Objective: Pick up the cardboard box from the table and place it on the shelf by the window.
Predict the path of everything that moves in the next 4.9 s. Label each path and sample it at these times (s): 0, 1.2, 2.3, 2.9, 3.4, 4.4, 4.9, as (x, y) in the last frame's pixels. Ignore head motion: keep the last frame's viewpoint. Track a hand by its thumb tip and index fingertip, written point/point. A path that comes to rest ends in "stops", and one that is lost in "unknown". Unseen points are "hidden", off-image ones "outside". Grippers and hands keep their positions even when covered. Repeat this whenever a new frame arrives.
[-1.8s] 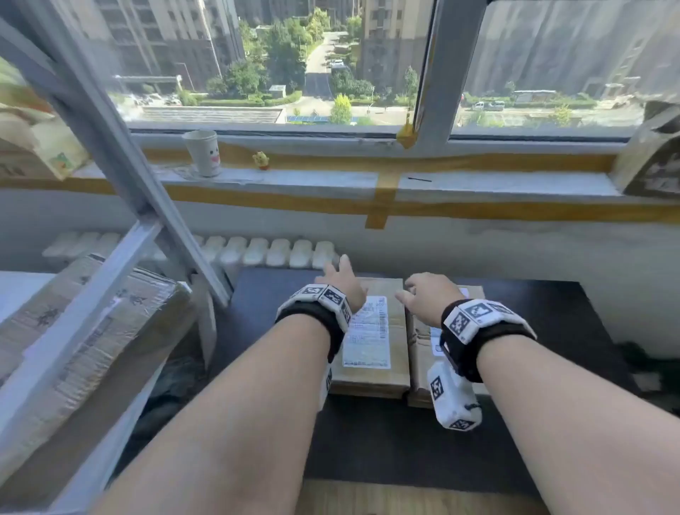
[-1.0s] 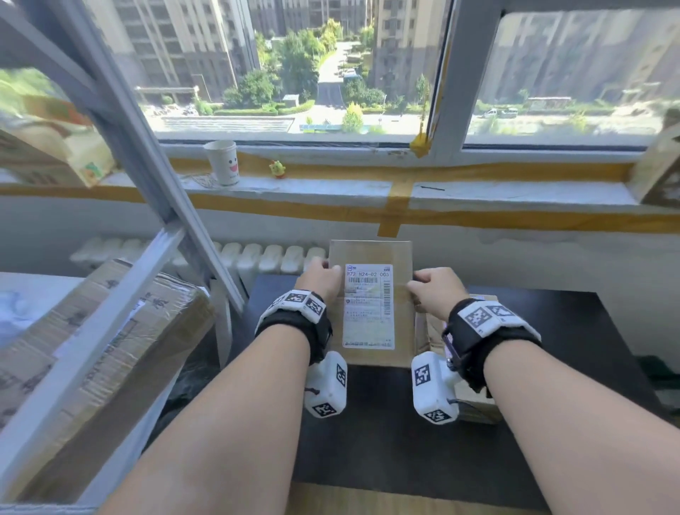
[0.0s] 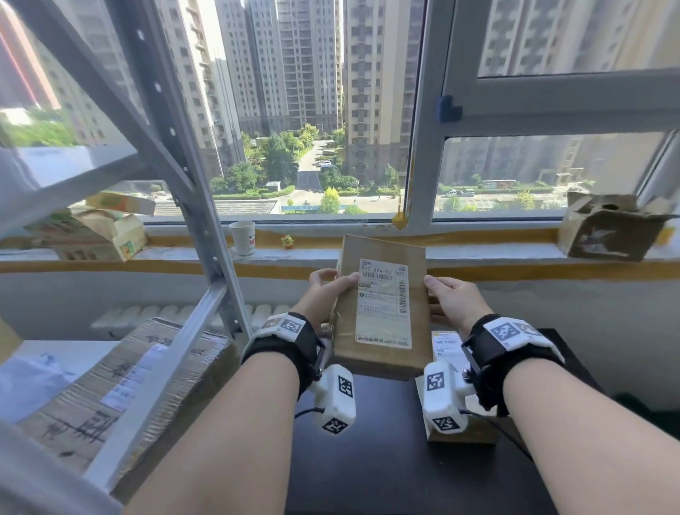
cardboard box with large white label: (381, 307) outside hidden hidden hidden outside outside
left hand: (356, 276)/(340, 276) outside unknown
right hand: (423, 279)/(419, 286) outside unknown

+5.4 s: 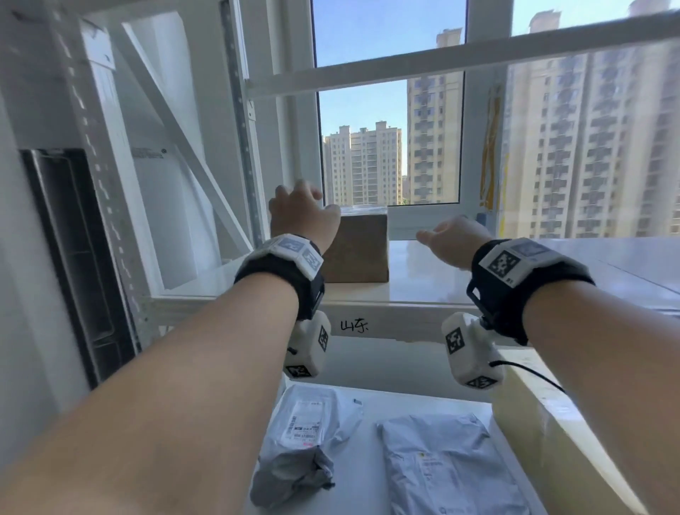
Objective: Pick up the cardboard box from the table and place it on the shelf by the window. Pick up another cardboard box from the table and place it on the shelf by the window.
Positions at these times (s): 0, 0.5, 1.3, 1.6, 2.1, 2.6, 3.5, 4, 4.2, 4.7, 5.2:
left hand: (328, 202)/(318, 195) (603, 288)/(588, 259) unknown
right hand: (419, 226)/(434, 246) (663, 308)/(668, 322) unknown

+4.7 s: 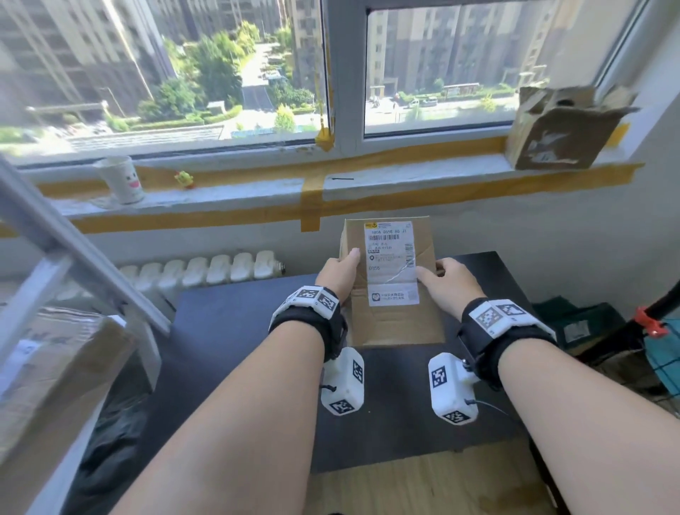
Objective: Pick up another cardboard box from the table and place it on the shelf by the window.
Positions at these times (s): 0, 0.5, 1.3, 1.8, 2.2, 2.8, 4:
cardboard box with yellow-marked label: (391, 281) (391, 275) (355, 305) outside outside hidden hidden
left hand: (357, 248)/(354, 271) (364, 237)/(349, 244) (323, 252)/(332, 258) (250, 442)/(281, 427) outside unknown
right hand: (417, 266)/(424, 270) (427, 248)/(430, 269) (397, 259)/(390, 283) (361, 509)/(361, 451) outside unknown

